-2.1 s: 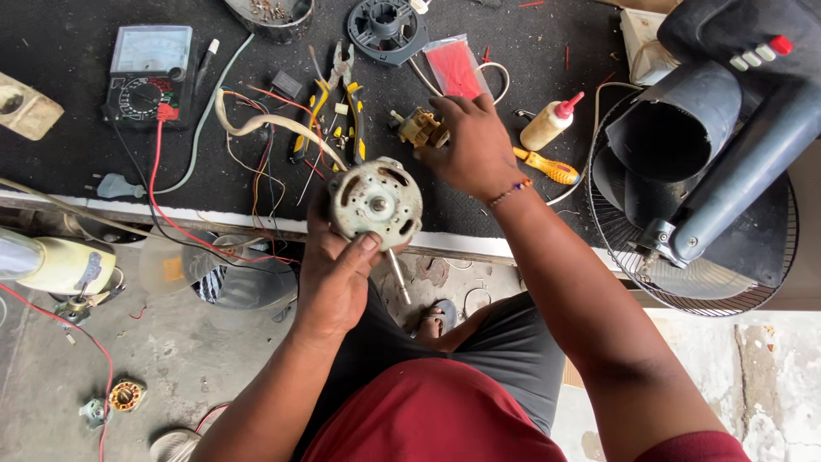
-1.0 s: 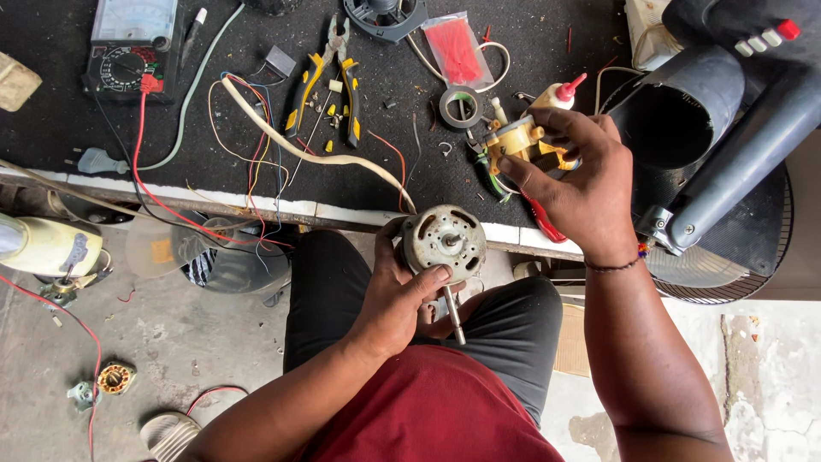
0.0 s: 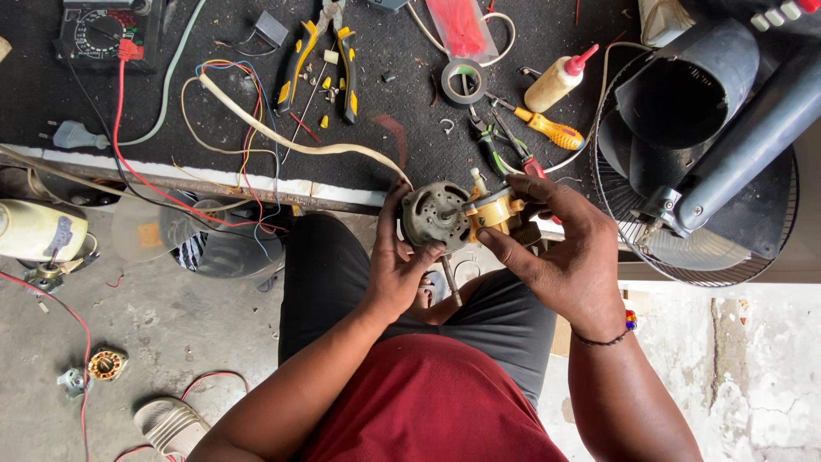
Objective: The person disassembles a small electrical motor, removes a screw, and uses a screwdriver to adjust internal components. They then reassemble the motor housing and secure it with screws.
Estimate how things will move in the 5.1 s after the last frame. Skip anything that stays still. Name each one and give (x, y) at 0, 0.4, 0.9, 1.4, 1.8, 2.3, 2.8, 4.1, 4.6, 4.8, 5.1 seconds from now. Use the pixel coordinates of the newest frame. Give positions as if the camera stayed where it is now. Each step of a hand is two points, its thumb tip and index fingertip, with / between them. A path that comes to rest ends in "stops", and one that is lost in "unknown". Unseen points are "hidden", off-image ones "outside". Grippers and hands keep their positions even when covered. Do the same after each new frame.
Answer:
grey metal fan motor with cable: (436, 216) (426, 222) (425, 218) (426, 212) (428, 209) (429, 206) (429, 202) (435, 199) (434, 206) (432, 208) (426, 208)
yellowish plastic gearbox: (494, 209) (462, 217) (444, 224) (440, 221) (444, 228) (444, 226) (442, 220) (447, 221) (448, 223) stops
left hand: (438, 247)/(404, 192) (442, 254)/(414, 199) (451, 264)/(421, 199) (441, 261)/(415, 196) (440, 263)/(418, 198) (441, 262)/(416, 197) (439, 262)/(416, 194) (429, 234)/(421, 186) (446, 237)/(422, 189) stops
right hand: (484, 236)/(511, 182) (454, 239)/(479, 188) (432, 246)/(460, 195) (431, 254)/(458, 189) (442, 267)/(462, 200) (442, 266)/(463, 199) (439, 260)/(461, 191) (435, 246)/(462, 192) (446, 256)/(473, 191) (445, 254)/(467, 199) (443, 267)/(464, 201)

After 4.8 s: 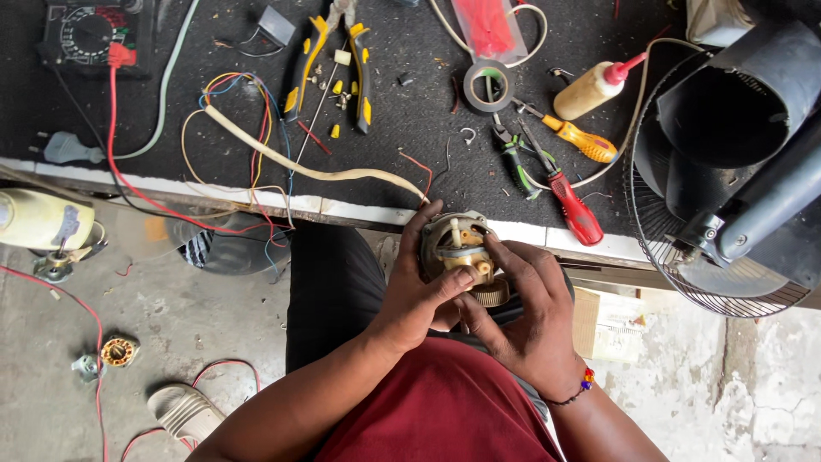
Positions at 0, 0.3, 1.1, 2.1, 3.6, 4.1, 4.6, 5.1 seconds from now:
grey metal fan motor with cable: (452, 240) (445, 241) (443, 243) (445, 243) (435, 245) stops
right hand: (465, 298)/(492, 240) (463, 313)/(489, 242) (364, 107)/(344, 81) (375, 68)/(368, 61) (265, 85)/(236, 78) (252, 76)/(244, 66) (302, 117)/(257, 87) (283, 129)/(279, 123)

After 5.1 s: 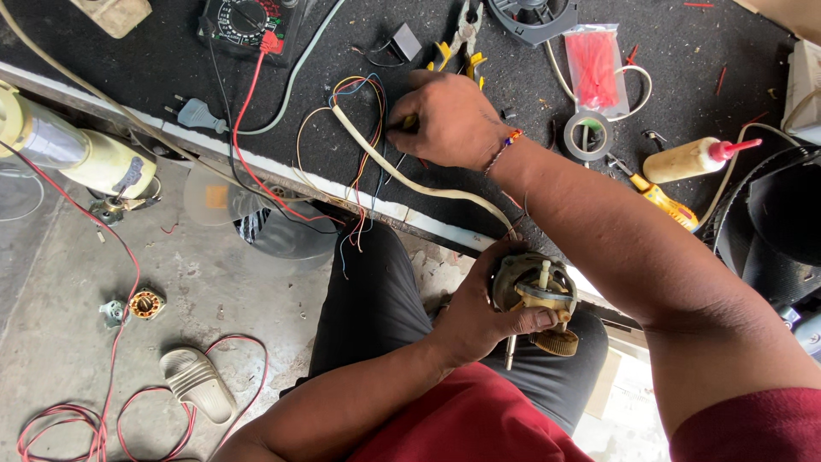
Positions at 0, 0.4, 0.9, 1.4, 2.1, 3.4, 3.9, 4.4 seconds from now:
grey metal fan motor with cable: (526, 278) (529, 278) (536, 279) (542, 279) (546, 279) (546, 280) (543, 278) (551, 279)
left hand: (548, 318)/(525, 248) (545, 318)/(529, 249) (549, 317)/(527, 245) (548, 318)/(526, 242) (547, 318)/(534, 248) (548, 314)/(532, 245) (548, 300)/(524, 241) (553, 305)/(534, 246)
right hand: (395, 138)/(391, 130) (494, 87)/(501, 103) (554, 186)/(543, 174) (632, 199)/(624, 177) (637, 177)/(637, 155) (656, 182)/(656, 171) (572, 217)/(576, 194) (575, 199)/(573, 187)

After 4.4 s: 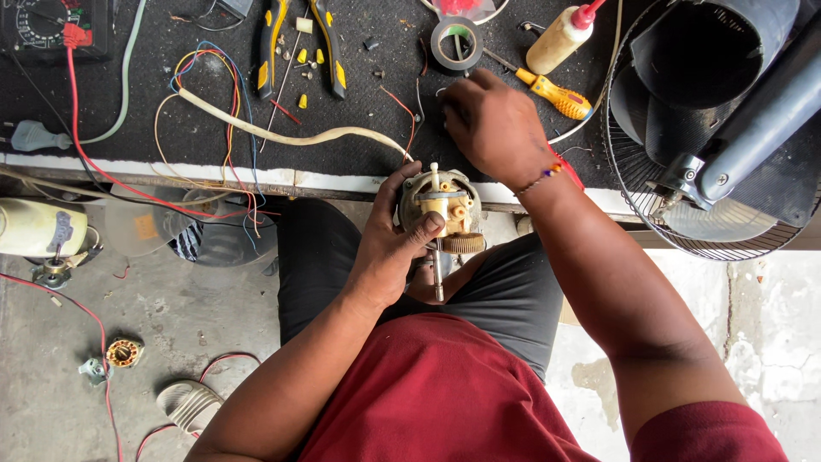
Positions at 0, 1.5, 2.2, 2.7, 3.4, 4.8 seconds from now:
grey metal fan motor with cable: (437, 196) (423, 160) (425, 149) (440, 128) (439, 120) (442, 120)
yellowish plastic gearbox: (445, 214) (417, 185) (459, 169) (464, 141) (473, 136) (477, 132)
small metal screw: hidden (534, 177) (488, 155) hidden hidden hidden
left hand: (438, 220)/(419, 169) (408, 219)/(392, 124) (466, 190)/(427, 106) (477, 174)/(446, 69) (479, 163)/(454, 64) (484, 161)/(450, 66)
right hand: (448, 110)/(445, 99) (543, 179)/(535, 171) (503, 162)/(500, 155) (479, 144)/(475, 141) (461, 140)/(458, 128) (557, 123)/(559, 102)

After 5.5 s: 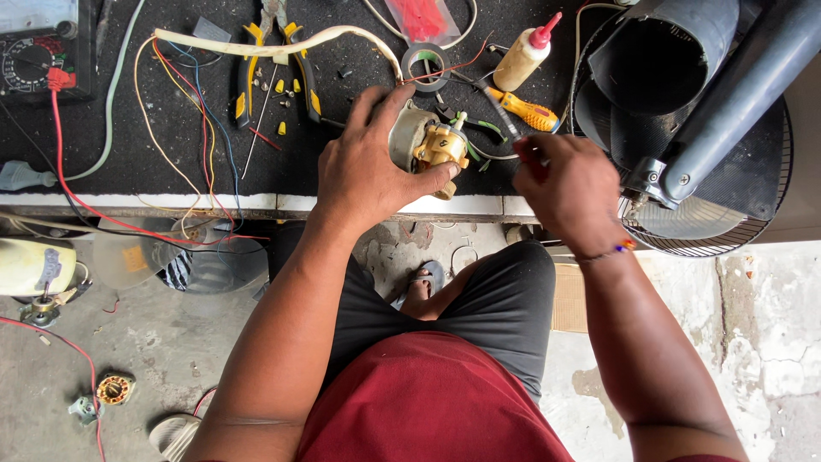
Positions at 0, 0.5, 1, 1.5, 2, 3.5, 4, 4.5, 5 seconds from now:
red-handled screwdriver: (529, 151) (525, 201) (517, 184) (518, 179) (536, 167) (525, 174) (526, 170) (523, 171) (520, 167)
right hand: (523, 163)/(525, 144) (534, 226)/(534, 193) (534, 211)/(522, 183) (528, 210)/(516, 175) (556, 203)/(588, 176) (579, 202)/(612, 181) (580, 202)/(626, 168) (575, 208)/(627, 176) (591, 197)/(616, 166)

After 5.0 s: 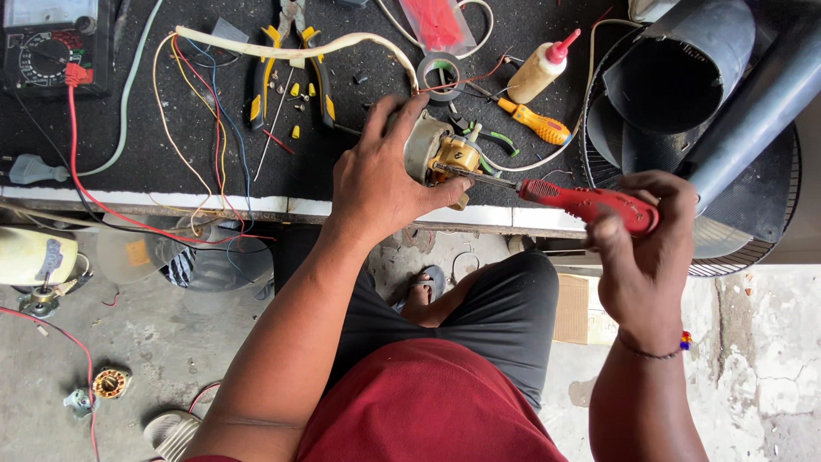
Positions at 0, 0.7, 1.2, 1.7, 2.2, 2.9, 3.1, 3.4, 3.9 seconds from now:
right hand: (607, 217)/(631, 186) (594, 221)/(625, 208) (595, 214)/(618, 205) (589, 223)/(636, 199) (571, 247)/(621, 206) (578, 244)/(609, 205) (600, 206)/(599, 203) (564, 231)/(576, 190) (567, 228)/(571, 204)

